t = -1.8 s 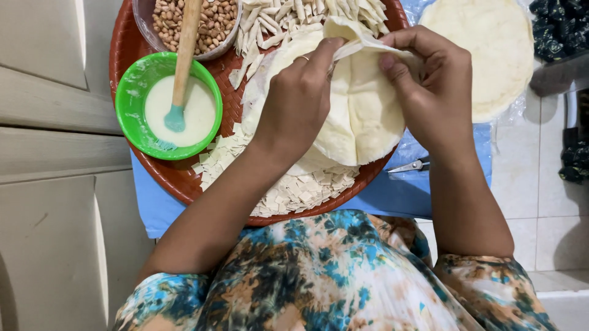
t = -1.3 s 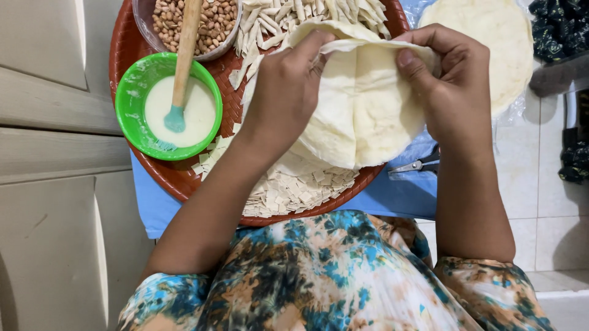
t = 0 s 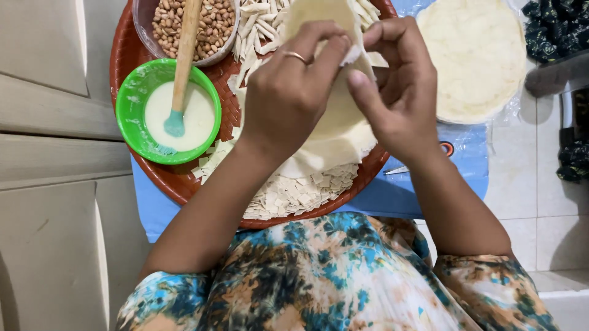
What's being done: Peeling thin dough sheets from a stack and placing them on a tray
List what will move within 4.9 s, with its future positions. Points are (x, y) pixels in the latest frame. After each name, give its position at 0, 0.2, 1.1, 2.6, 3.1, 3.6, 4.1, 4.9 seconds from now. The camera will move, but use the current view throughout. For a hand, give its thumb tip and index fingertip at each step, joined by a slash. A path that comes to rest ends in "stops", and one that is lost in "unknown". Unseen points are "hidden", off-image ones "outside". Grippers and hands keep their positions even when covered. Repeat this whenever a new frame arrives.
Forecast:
thin round dough sheet: (327, 97) (329, 99) (308, 88) (324, 92) (326, 95) (324, 95) (321, 89) (318, 85)
left hand: (330, 48)/(338, 35) (327, 53)/(337, 43) (291, 17)/(288, 6) (311, 45)/(328, 17) (337, 47)/(337, 30) (329, 45)/(334, 34) (300, 31)/(301, 20) (345, 50)/(327, 23)
right hand: (353, 74)/(370, 40) (356, 61)/(362, 59) (387, 51)/(386, 55) (350, 52)/(357, 28) (348, 62)/(353, 40) (351, 62)/(355, 41) (364, 65)/(362, 50) (358, 69)/(362, 54)

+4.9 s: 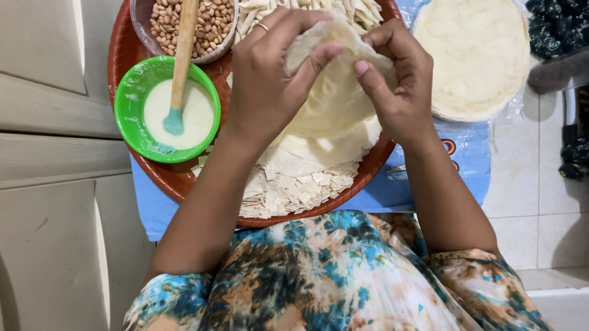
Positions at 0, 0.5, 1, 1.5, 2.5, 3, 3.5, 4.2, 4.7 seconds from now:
thin round dough sheet: (318, 85) (314, 81) (300, 84) (294, 73) (263, 39) (249, 34) (245, 30) (209, 50) (313, 94)
thin round dough sheet: (344, 85) (343, 83) (351, 84) (369, 80) (395, 53) (417, 42) (427, 40) (524, 63) (477, 48)
left hand: (346, 49)/(327, 21) (316, 24)/(310, 23) (320, 33)/(308, 21) (302, 14)/(288, 8) outside outside outside (215, 4)/outside (276, 82)/(274, 54)
right hand: (358, 68)/(362, 53) (358, 65)/(363, 49) (377, 53)/(383, 39) (411, 32)/(413, 16) (480, 12)/outside (532, 11)/outside (552, 11)/(555, 11) (566, 26)/(570, 5) (538, 33)/(563, 11)

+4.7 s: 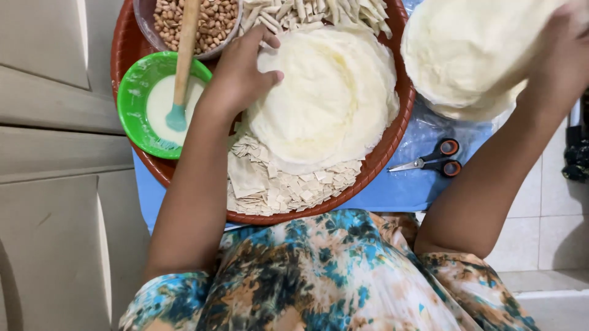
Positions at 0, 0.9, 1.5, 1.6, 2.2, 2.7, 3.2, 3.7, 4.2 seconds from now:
thin round dough sheet: (313, 92) (329, 91) (375, 58) (376, 47) (351, 59) (329, 51) (341, 60) (333, 66) (330, 67)
thin round dough sheet: (479, 44) (471, 54) stops
left hand: (276, 79)/(273, 51) (331, 74)/(337, 53) (339, 121)/(346, 43) (326, 87)/(342, 55) (309, 58)/(299, 35) (333, 62)/(332, 45) (339, 57)/(340, 57) (336, 67)/(331, 68) (325, 71)/(323, 74)
right hand: (540, 29)/(566, 6) (350, 63)/(350, 51) (405, 34)/outside (417, 27)/outside (395, 33)/(395, 31) (331, 68)/(345, 53) (346, 63)/(354, 51) (333, 70)/(337, 63) (342, 62)/(338, 67)

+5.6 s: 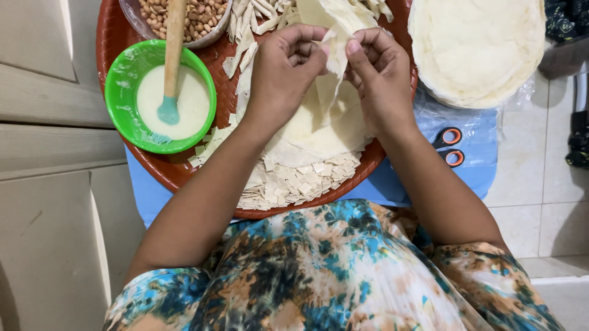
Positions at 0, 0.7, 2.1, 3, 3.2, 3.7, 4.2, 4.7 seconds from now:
thin round dough sheet: (337, 51) (334, 64) (333, 63) (331, 68) (333, 68) (331, 71) (334, 71) (338, 71)
left hand: (325, 58)/(329, 40) (343, 55)/(332, 47) (335, 53)/(334, 50) (326, 47)/(326, 37) (325, 48)/(328, 43) (329, 47)/(332, 35) (332, 52)/(332, 34) (323, 44)/(327, 33)
right hand: (347, 49)/(348, 44) (339, 55)/(342, 48) (337, 52)/(344, 30) (339, 53)/(341, 44) (339, 53)/(344, 42) (339, 51)/(339, 39) (339, 49)/(340, 38) (349, 45)/(351, 35)

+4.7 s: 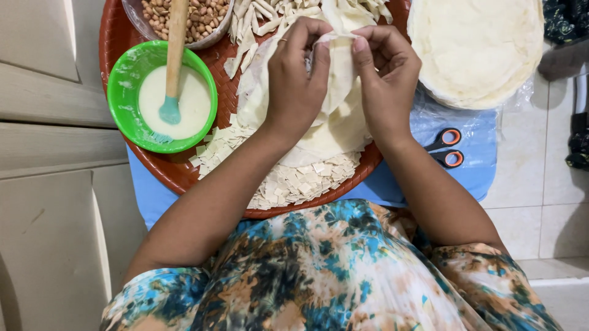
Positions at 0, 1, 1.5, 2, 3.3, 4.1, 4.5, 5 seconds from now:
left hand: (324, 44)/(328, 34) (330, 48)/(337, 30) (336, 56)/(342, 35) (331, 43)/(335, 34) (324, 40)/(329, 34) (336, 44)/(331, 42) (325, 40)/(325, 43) (330, 39)/(326, 32)
right hand: (350, 46)/(352, 36) (342, 50)/(343, 49) (346, 48)/(351, 34) (346, 49)/(350, 41) (349, 46)/(354, 37) (340, 51)/(343, 43) (348, 49)/(359, 29) (359, 39)/(364, 33)

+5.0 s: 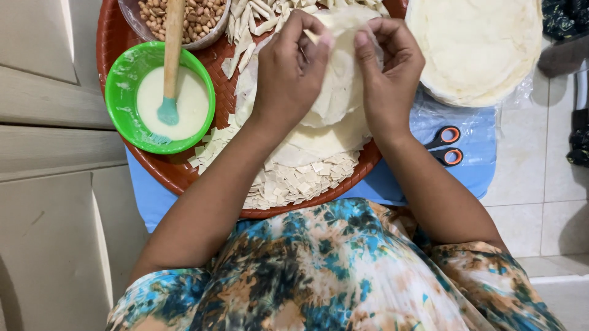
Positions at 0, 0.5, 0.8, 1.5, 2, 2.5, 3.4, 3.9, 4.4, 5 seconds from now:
thin round dough sheet: (339, 70) (335, 70) (336, 70) (334, 70) (335, 80) (334, 83) (338, 80) stops
left hand: (326, 39)/(321, 31) (312, 27)/(314, 31) (317, 38)/(326, 37) (314, 32)/(320, 33) (331, 39)/(324, 54) (312, 23)/(310, 38) (329, 36)/(326, 39) (341, 47)/(333, 53) (318, 28)/(316, 37) (322, 30)/(320, 50)
right hand: (354, 37)/(359, 32) (361, 36)/(363, 34) (348, 46)/(361, 30) (354, 46)/(361, 28) (361, 39)/(357, 56) (377, 27)/(370, 44) (356, 40)/(363, 38) (349, 47)/(349, 48) (367, 33)/(365, 35) (368, 32)/(365, 46)

